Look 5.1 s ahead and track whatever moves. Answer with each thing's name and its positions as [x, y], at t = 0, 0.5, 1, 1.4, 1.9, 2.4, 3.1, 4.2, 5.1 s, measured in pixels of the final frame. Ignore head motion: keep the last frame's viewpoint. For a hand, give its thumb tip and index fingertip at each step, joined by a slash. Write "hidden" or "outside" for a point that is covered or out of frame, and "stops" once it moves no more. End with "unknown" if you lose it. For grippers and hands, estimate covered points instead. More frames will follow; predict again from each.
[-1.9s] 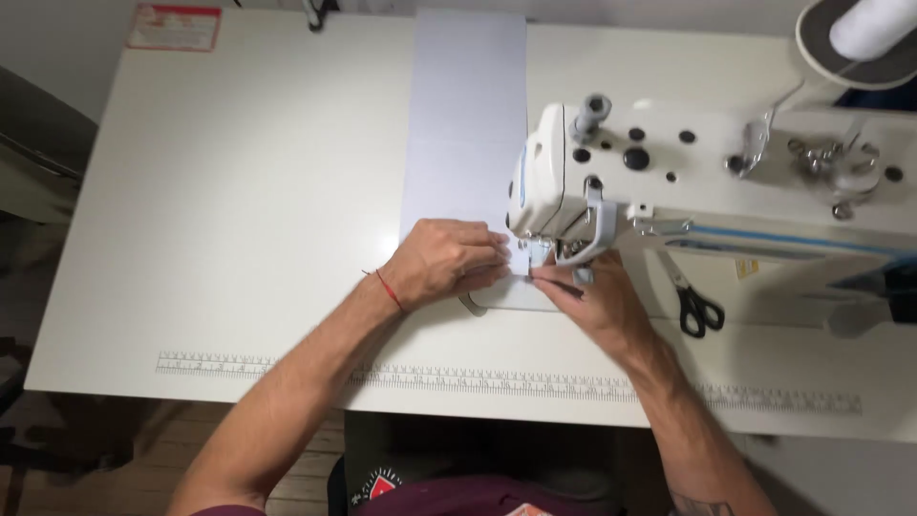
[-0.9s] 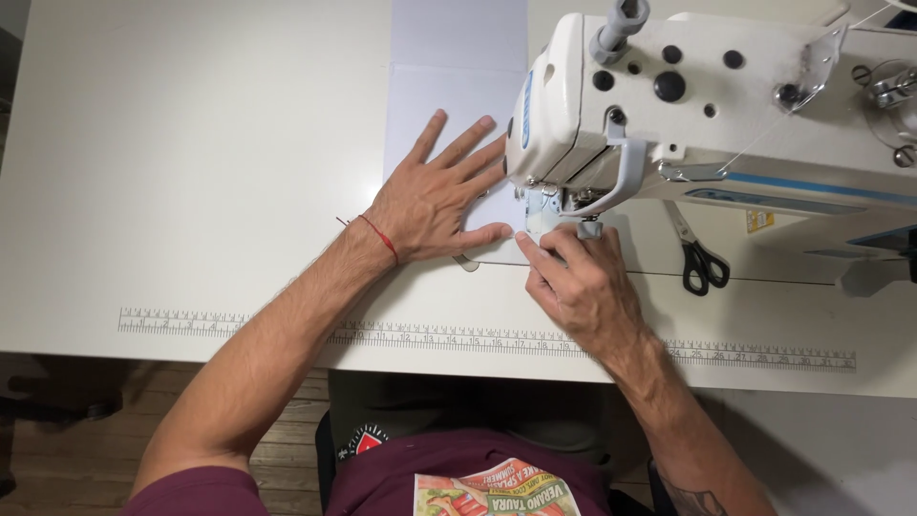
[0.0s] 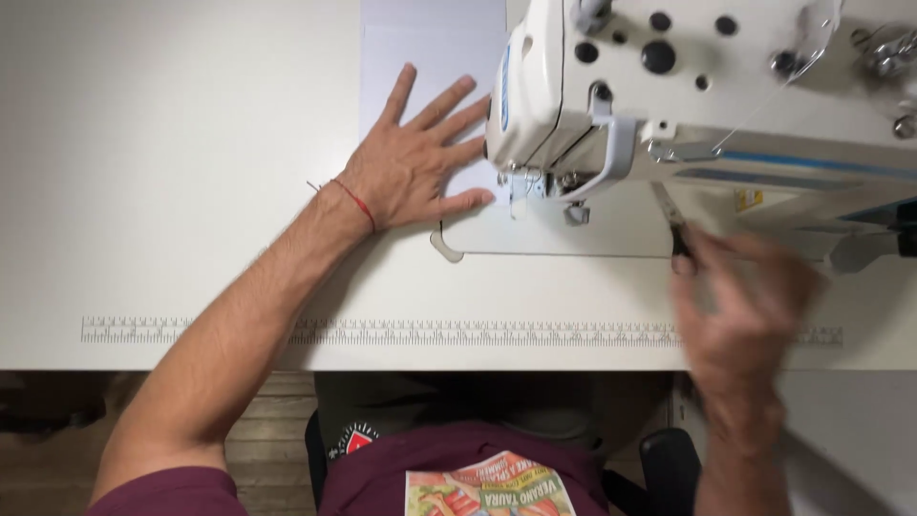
white sewn fabric panel with two eyelets: [433, 36] [431, 19] [431, 6] [439, 6] outside [447, 19] [397, 27] [271, 188] [311, 377]
black-handled scissors: [676, 232] [676, 232] [676, 232] [676, 232] [681, 242] [676, 262] [582, 362] [447, 350] [410, 352]
left hand: [491, 199]/[495, 146] [488, 187]/[511, 120] [485, 175]/[514, 101] [489, 171]/[515, 99] [445, 86]/[436, 23] [436, 85]/[371, 14] [372, 78]/[346, 63] [366, 400]/[317, 295] [218, 191]/[206, 168]
right hand: [685, 253]/[695, 228] [764, 286]/[842, 255] [769, 286]/[838, 256] [779, 290]/[803, 262] [687, 267]/[685, 240] [696, 293]/[699, 245] [580, 360]/[586, 360] [478, 391]/[480, 389] [417, 373]/[424, 374]

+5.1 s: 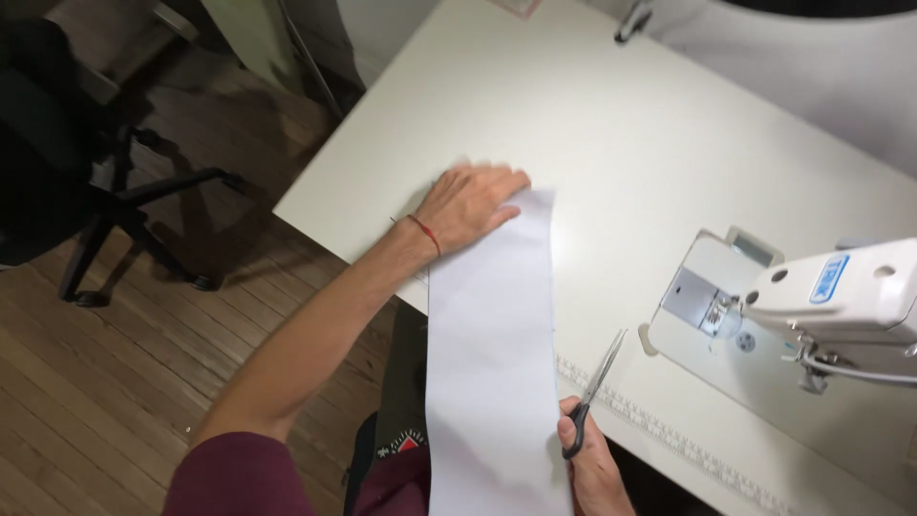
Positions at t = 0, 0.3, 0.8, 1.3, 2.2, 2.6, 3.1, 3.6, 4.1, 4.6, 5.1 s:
white sewn fabric panel with two eyelets: [493, 370] [488, 328] [487, 324] [502, 334] [508, 347] [507, 350] [508, 350] [509, 358] [506, 363] [510, 372] [508, 378]
black-handled scissors: [587, 398] [586, 413] [542, 437] [547, 438] [558, 442] stops
left hand: [516, 209]/[520, 191] [547, 396]/[531, 337] [515, 366]/[526, 353] [530, 389]/[547, 375] [540, 415]/[556, 397] [539, 415]/[553, 400] [537, 414]/[556, 401] [538, 424]/[555, 411] [538, 432]/[553, 417] [540, 444]/[555, 429] [541, 447]/[555, 435]
right hand: [560, 416]/[556, 420] [571, 426]/[553, 436] [535, 459]/[526, 483] [532, 453]/[531, 482] [543, 453]/[544, 497] [547, 453]/[548, 495] [540, 457]/[546, 497] [544, 458]/[543, 494] [546, 456]/[543, 500] [547, 460]/[521, 474] [549, 464]/[547, 497]

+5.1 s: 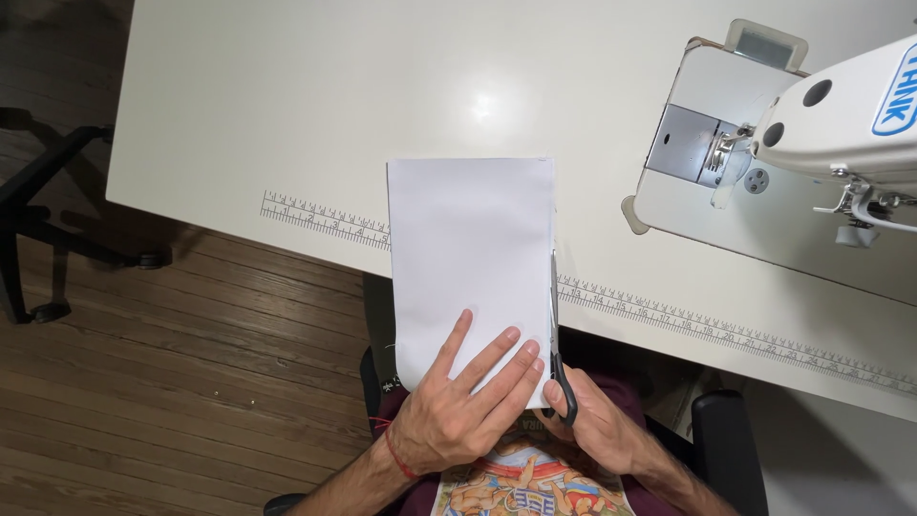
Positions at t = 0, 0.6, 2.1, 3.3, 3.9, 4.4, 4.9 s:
white sewn fabric panel with two eyelets: [471, 318] [476, 324] [488, 345] [481, 370] [482, 379] [478, 392] [431, 316]
black-handled scissors: [556, 354] [557, 353] [565, 358] [561, 342] [565, 325] [566, 319] [594, 284]
left hand: [525, 389]/[539, 367] [530, 393]/[537, 374] [540, 411]/[548, 396] [524, 451]/[542, 425] [545, 447]/[545, 443] [544, 456]/[548, 449] [461, 395]/[489, 361]
right hand: [542, 385]/[549, 409] [540, 378]/[540, 401] [549, 376]/[508, 357] [549, 363]/[505, 351] [555, 350]/[511, 338] [557, 337]/[516, 335] [579, 310]/[569, 331]

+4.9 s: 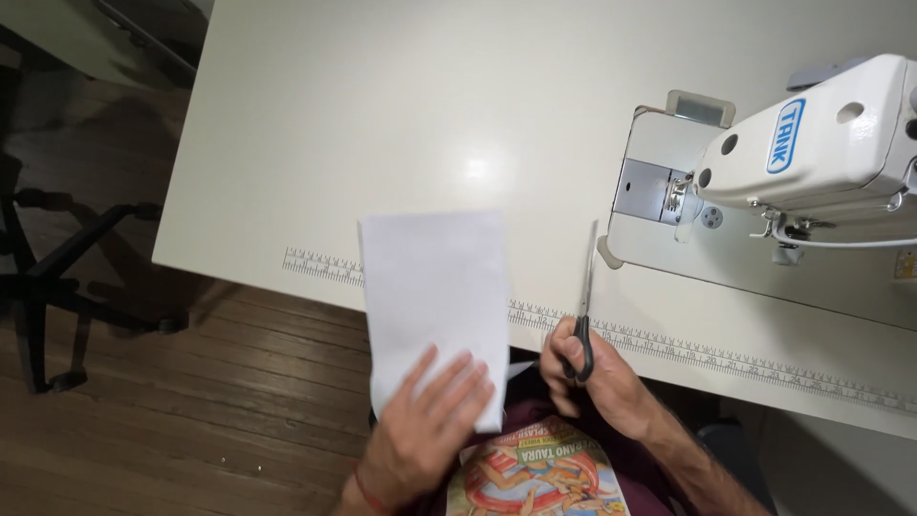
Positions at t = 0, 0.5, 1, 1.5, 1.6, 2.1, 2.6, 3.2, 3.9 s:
white sewn fabric panel with two eyelets: [437, 351] [376, 225] [407, 221] [420, 219] [417, 214] [337, 252] [292, 260] [348, 220] [349, 268]
black-handled scissors: [583, 318] [602, 306] [676, 300] [676, 296] [662, 287] [685, 303] [685, 303] [666, 302] [487, 367]
left hand: [467, 423]/[491, 391] [430, 274]/[428, 213] [333, 172]/[298, 130] [300, 159]/[252, 112] [294, 148]/[256, 127] [213, 216]/[193, 208] [215, 233]/[202, 225] [262, 134]/[256, 148] [319, 156]/[277, 140]
right hand: [569, 340]/[564, 362] [586, 339]/[599, 315] [688, 330]/[718, 339] [686, 321]/[695, 320] [650, 310]/[668, 314] [405, 227]/[409, 219] [567, 258]/[565, 243] [690, 339]/[690, 301] [491, 361]/[489, 374]

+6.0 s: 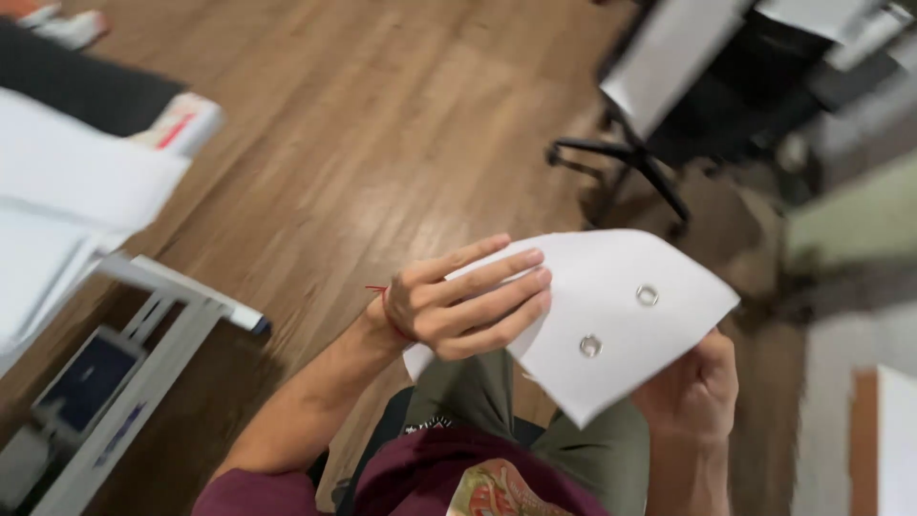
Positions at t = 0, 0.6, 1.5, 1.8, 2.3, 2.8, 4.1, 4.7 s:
white sewn fabric panel with two eyelets: [552, 280] [263, 302] outside outside outside outside outside outside
left hand: [539, 295]/[546, 298] [201, 355]/[165, 343] outside outside outside outside outside outside
right hand: [696, 330]/[663, 311] [371, 281]/[354, 242] outside outside outside outside outside outside

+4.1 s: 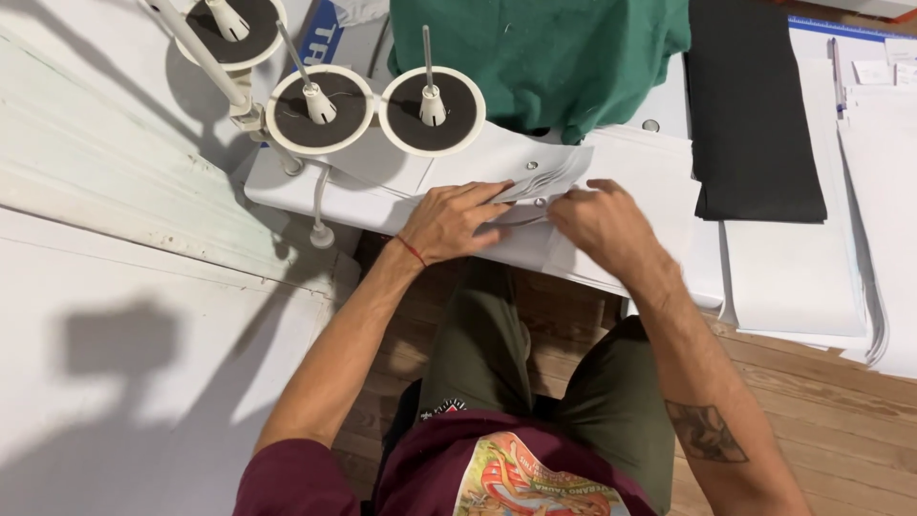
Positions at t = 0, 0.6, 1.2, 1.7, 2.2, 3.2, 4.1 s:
white fabric panel: [523, 218] [501, 239] [507, 191] [533, 376] outside outside outside
black fabric panel: [749, 115] [749, 115] [750, 110] [785, 143] outside outside outside
left hand: [504, 231]/[507, 210] [492, 231]/[492, 234] [454, 204]/[473, 187] [466, 314]/[478, 309] outside/[910, 510] outside outside
right hand: [552, 224]/[559, 218] [690, 219]/[699, 200] [740, 224]/[747, 190] [914, 192]/[890, 200] outside outside outside

